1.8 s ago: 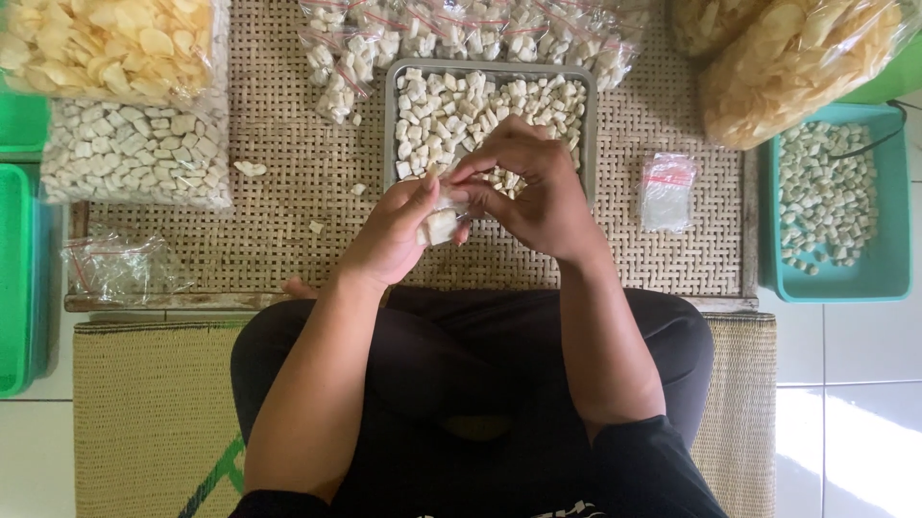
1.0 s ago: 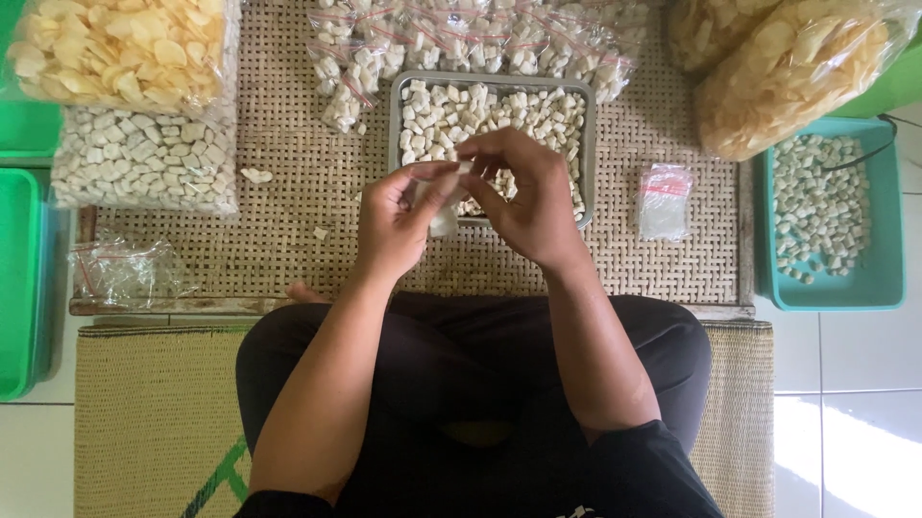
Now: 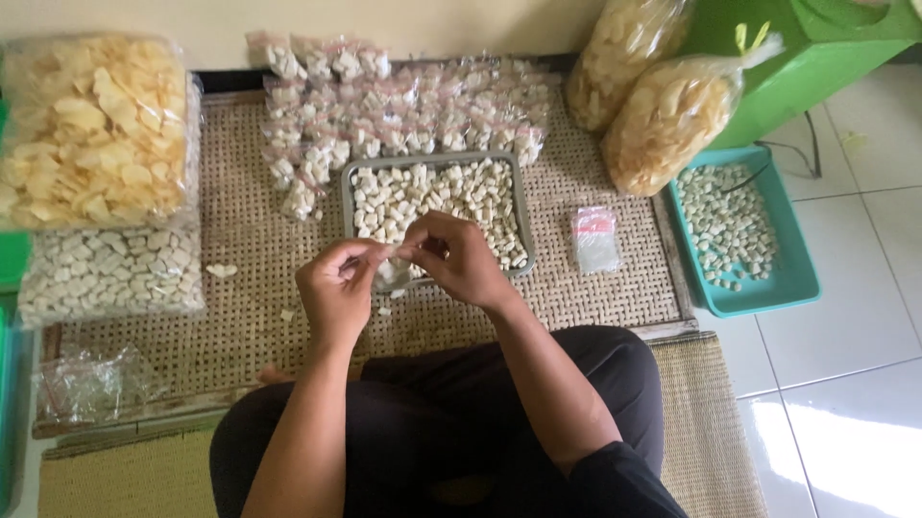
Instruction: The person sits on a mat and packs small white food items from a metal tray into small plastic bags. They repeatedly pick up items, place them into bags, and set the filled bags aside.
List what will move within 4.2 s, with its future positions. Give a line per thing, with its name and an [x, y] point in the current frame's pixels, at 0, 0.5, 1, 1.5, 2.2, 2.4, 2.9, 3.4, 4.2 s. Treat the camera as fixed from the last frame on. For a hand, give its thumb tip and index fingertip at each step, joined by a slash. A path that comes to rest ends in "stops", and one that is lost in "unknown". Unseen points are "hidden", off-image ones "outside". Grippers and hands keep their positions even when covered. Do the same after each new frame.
small zip bag of white pieces: [392, 270] [422, 116] [390, 53] [397, 64] stops
small clear zip bag with red seal: hidden hidden hidden hidden [590, 244] [589, 246] [594, 250] [439, 317] [409, 265]
left hand: [380, 243]/[385, 246] [436, 303]/[410, 285] unknown
right hand: [404, 254]/[404, 252] [443, 101]/[438, 100] [414, 43]/[406, 40] [417, 67]/[427, 72] [593, 267]/[607, 235] [607, 261]/[605, 230] [616, 261]/[605, 264] [437, 286]/[427, 288] [420, 275]/[421, 273]

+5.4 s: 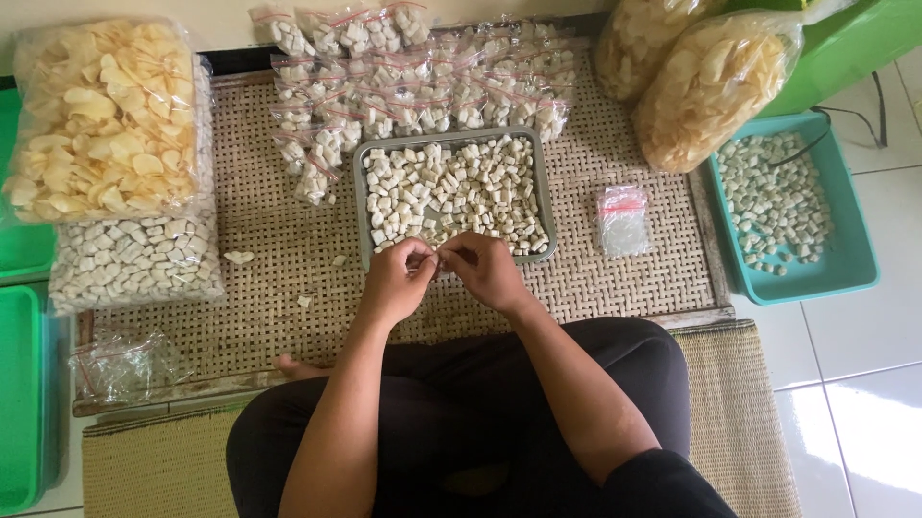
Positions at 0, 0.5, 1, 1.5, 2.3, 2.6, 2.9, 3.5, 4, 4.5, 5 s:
small clear zip bag with red seal: [435, 255] [431, 242] [436, 253] [436, 252] [424, 298] [437, 304] [431, 305] [419, 307] [387, 263] [424, 299] [422, 328]
small white food piece: hidden hidden hidden hidden hidden hidden hidden hidden [453, 178] [450, 266] hidden
left hand: [436, 259]/[436, 258] [425, 249]/[414, 238] [434, 254]/[421, 244] [426, 253]/[421, 242] [446, 257]/[446, 275] [457, 283]/[450, 303] [474, 302]/[459, 307] [436, 279]/[442, 296] [352, 222]/[416, 248] [438, 265]/[453, 294] [455, 285]/[442, 319]
right hand: [444, 253]/[439, 254] [438, 268]/[440, 243] [437, 265]/[443, 248] [450, 253]/[461, 249] [431, 280]/[440, 286] [436, 302]/[430, 299] [451, 339]/[436, 321] [452, 283]/[432, 270] [461, 185]/[450, 176] [459, 272]/[458, 262] [436, 325]/[425, 319]

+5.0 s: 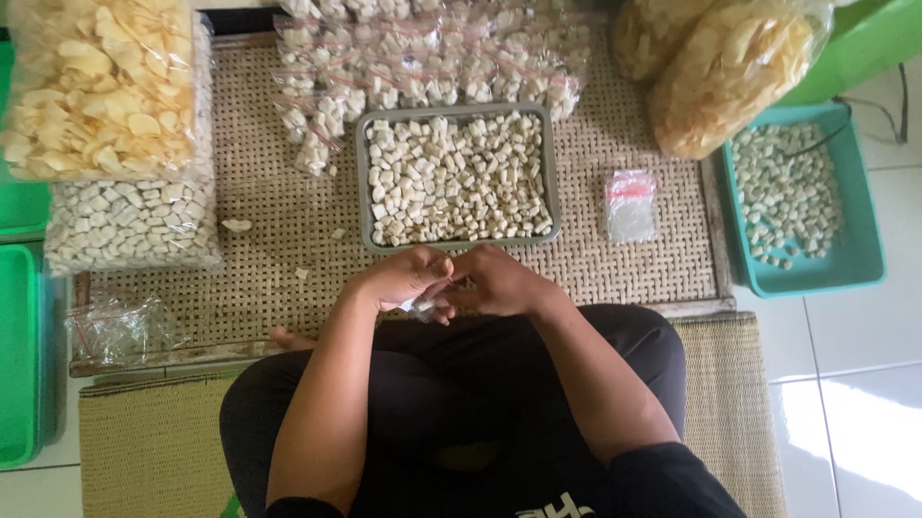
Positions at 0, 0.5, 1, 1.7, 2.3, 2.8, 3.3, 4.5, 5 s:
small clear zip bag with red seal: [422, 302] [432, 289] [437, 286] [441, 260] [406, 214] [408, 213] [409, 218] [421, 236] [429, 228]
left hand: [458, 260]/[442, 294] [459, 251]/[451, 282] [452, 247]/[442, 279] [442, 227]/[458, 261] [366, 186]/[424, 192] [371, 186]/[420, 189] [370, 191]/[428, 198] [418, 178]/[434, 237] [451, 243]/[457, 236]
right hand: [437, 300]/[425, 294] [433, 287]/[427, 290] [436, 291]/[427, 289] [471, 221]/[456, 217] [495, 208]/[484, 192] [482, 219]/[466, 204] [488, 206]/[481, 205] [420, 238]/[421, 232] [448, 214]/[434, 207]

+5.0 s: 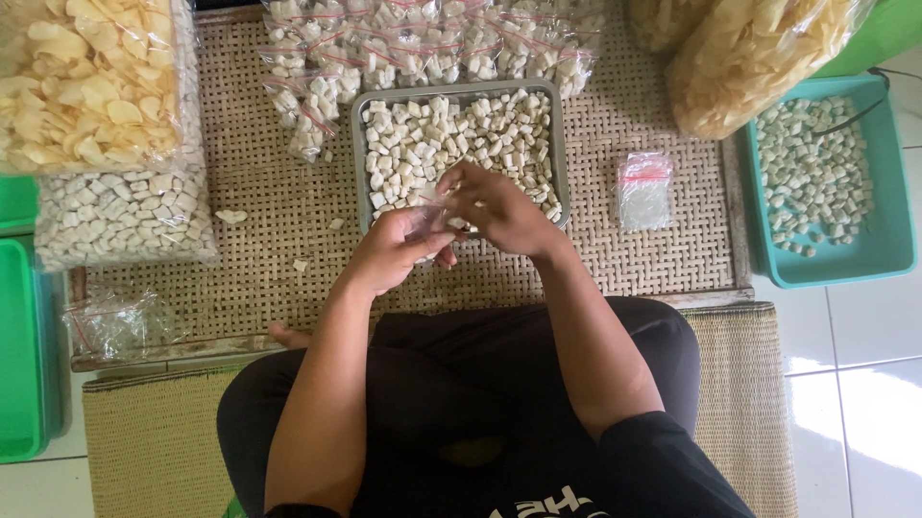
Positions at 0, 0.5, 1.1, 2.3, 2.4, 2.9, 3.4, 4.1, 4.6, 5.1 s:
small clear zip bag with red seal: [429, 222] [405, 205] [421, 217] [431, 238] [430, 240] [428, 234] [389, 204] [393, 206] [413, 219] [412, 229]
small white food piece: hidden [496, 194] [432, 194] hidden hidden hidden hidden hidden hidden hidden
left hand: [453, 238]/[460, 229] [418, 190]/[431, 196] [400, 181]/[447, 205] [425, 205]/[456, 227] [421, 196]/[464, 226] [413, 193]/[456, 235] [341, 174]/[410, 177] [345, 177]/[413, 181] [391, 182]/[432, 203] [398, 176]/[435, 215]
right hand: [449, 206]/[434, 198] [503, 202]/[494, 196] [428, 202]/[436, 192] [431, 212]/[423, 208] [429, 216]/[422, 207] [461, 189]/[446, 170] [488, 191]/[475, 169] [489, 189]/[484, 186] [423, 201]/[423, 187] [415, 224]/[411, 220]

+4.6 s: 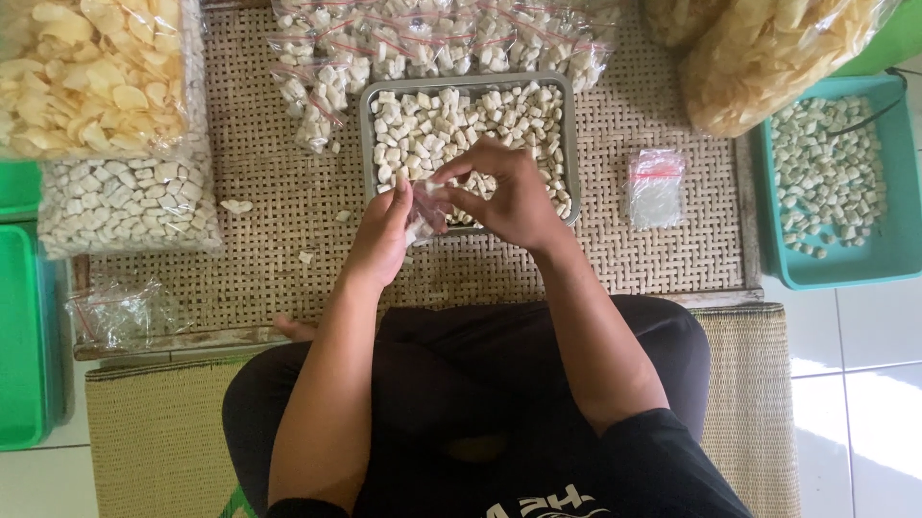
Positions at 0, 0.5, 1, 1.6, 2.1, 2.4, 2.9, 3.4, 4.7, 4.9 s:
small clear zip bag with red seal: [425, 213] [424, 223] [440, 231] [419, 196] [414, 206] [425, 209] [425, 218] [417, 216] [400, 202] [402, 203]
left hand: [403, 176]/[442, 198] [411, 169]/[446, 210] [466, 237]/[471, 234] [441, 194]/[444, 186] [357, 174]/[435, 178] [378, 172]/[451, 200] [390, 179]/[443, 209] [370, 164]/[458, 178] [395, 175]/[418, 157] [347, 168]/[422, 159]
right hand: [436, 195]/[436, 181] [426, 219]/[423, 214] [450, 202]/[437, 203] [536, 182]/[533, 172] [534, 180]/[521, 177] [477, 155]/[478, 141] [428, 215]/[427, 205] [424, 208]/[421, 201] [521, 178]/[490, 143] [510, 173]/[499, 141]

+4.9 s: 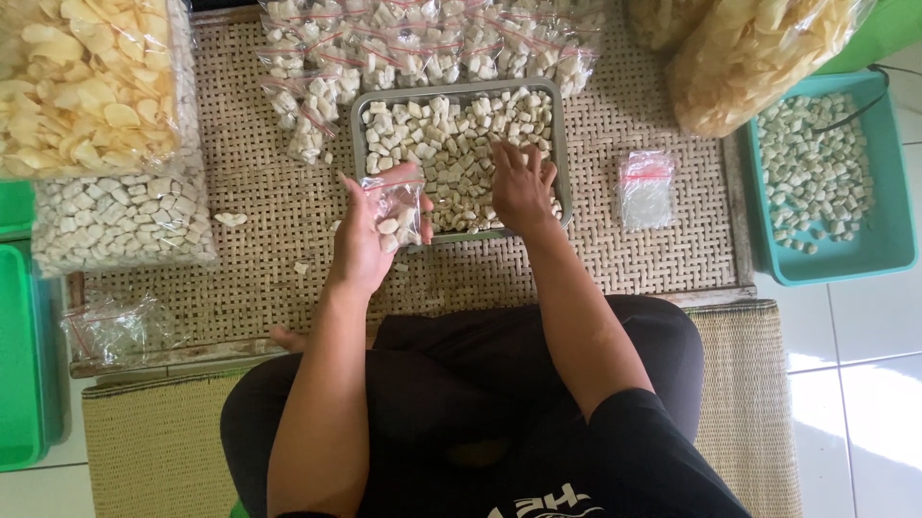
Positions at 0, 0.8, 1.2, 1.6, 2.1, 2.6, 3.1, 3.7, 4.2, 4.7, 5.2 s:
small clear zip bag with red seal: [396, 211] [414, 218] [416, 223] [415, 233] [429, 234] [404, 212] [389, 203] [417, 212] [417, 225] [411, 222] [424, 232]
small white food piece: hidden [501, 171] [433, 196] hidden hidden hidden hidden hidden hidden hidden hidden
left hand: [341, 179]/[415, 168] [385, 191]/[437, 187] [394, 191]/[441, 203] [398, 196]/[444, 214] [441, 222]/[448, 234] [424, 213]/[436, 216] [329, 182]/[412, 177] [378, 182]/[438, 197] [390, 191]/[436, 208] [380, 184]/[439, 197] [399, 200]/[452, 212]
right hand: [503, 177]/[492, 146] [503, 175]/[495, 167] [441, 186]/[433, 182] [431, 236]/[425, 218] [443, 209]/[434, 208] [496, 152]/[492, 145] [485, 179]/[477, 171] [449, 159]/[465, 150] [424, 216]/[413, 213] stops

